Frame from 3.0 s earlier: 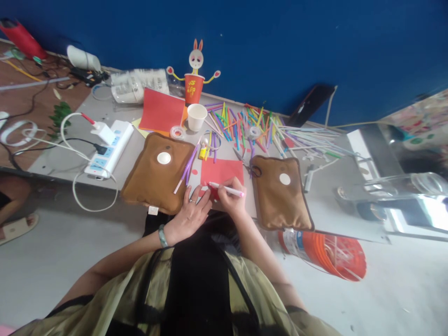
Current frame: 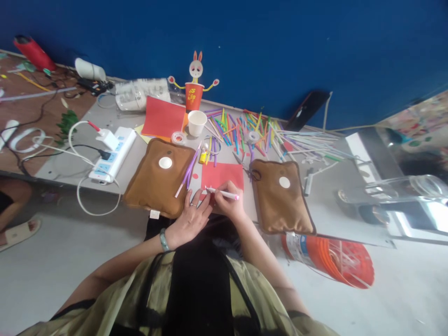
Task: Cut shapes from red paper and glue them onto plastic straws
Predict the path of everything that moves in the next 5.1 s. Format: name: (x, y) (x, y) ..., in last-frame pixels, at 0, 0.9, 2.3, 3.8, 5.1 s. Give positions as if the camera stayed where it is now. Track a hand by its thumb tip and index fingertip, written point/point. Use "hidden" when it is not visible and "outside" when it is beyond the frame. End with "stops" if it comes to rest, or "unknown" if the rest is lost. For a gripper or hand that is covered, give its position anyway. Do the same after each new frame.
white marker with pink end: (223, 193) (252, 205) (230, 153) stops
red paper circle: (288, 147) (288, 147) (288, 147) hidden (217, 192)
left hand: (209, 217)/(213, 202) (209, 217)/(213, 201) (210, 222)/(216, 207) (211, 219)/(216, 207) (220, 197)/(218, 201)
right hand: (217, 191)/(219, 194) (241, 200)/(239, 191) (231, 160)/(221, 152) (291, 143)/(288, 144) (225, 209)/(213, 210)

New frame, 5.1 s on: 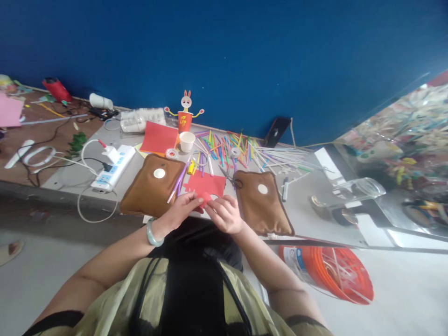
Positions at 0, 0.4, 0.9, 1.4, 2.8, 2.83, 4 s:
white marker with pink end: (211, 165) (211, 165) (211, 165) (209, 156) (222, 191) (221, 194) (225, 203)
red paper sheet with cut-out holes: (206, 188) (205, 187) (202, 177) (207, 174) stops
red paper circle: (204, 198) (192, 199) (193, 196) (209, 209) (209, 200) (209, 200) (209, 194)
left hand: (204, 197)/(204, 203) (189, 200)/(186, 205) (188, 199)/(189, 202) (205, 210)/(204, 214) (209, 224)/(211, 206) (209, 224)/(211, 206) (208, 217)/(208, 202)
right hand: (210, 210)/(200, 211) (203, 212)/(202, 198) (198, 201)/(201, 183) (211, 161)/(214, 161) (232, 192)/(224, 187) (229, 195)/(223, 189) (221, 203)/(223, 196)

